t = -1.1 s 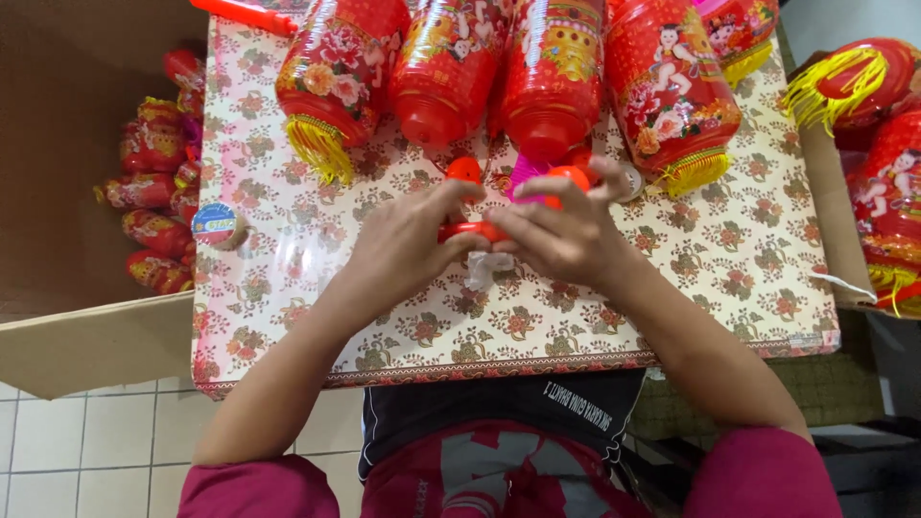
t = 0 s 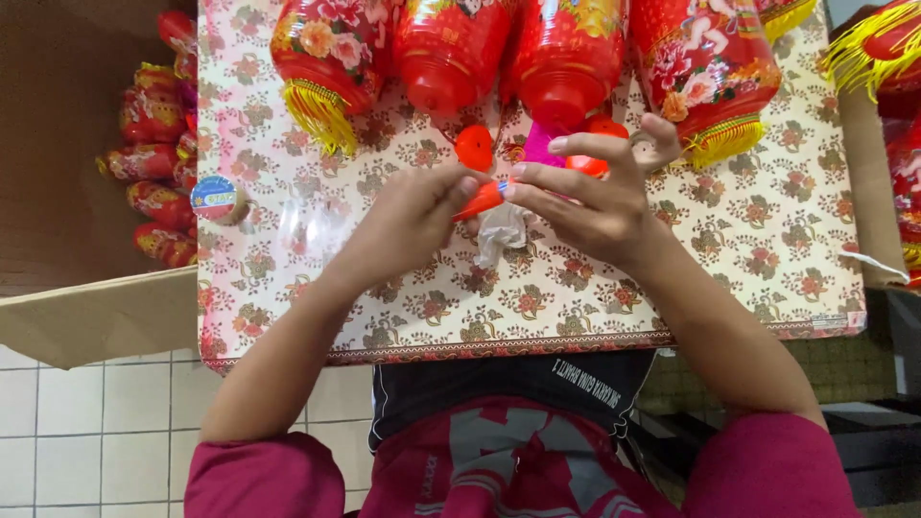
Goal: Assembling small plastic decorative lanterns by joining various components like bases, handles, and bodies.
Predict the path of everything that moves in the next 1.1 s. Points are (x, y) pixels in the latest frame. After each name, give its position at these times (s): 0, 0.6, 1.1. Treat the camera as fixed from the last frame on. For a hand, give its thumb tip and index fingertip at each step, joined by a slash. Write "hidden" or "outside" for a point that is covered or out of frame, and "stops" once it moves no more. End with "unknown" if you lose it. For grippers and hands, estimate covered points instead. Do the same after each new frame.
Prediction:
blue and white battery: (504, 189) (502, 180) (625, 124)
small orange handle cap: hidden (519, 245) (585, 253)
left hand: (474, 190)/(491, 193) (498, 196)/(495, 185) (505, 203)/(492, 202)
right hand: (516, 197)/(507, 187) (503, 219)/(510, 163) (642, 123)/(642, 108)

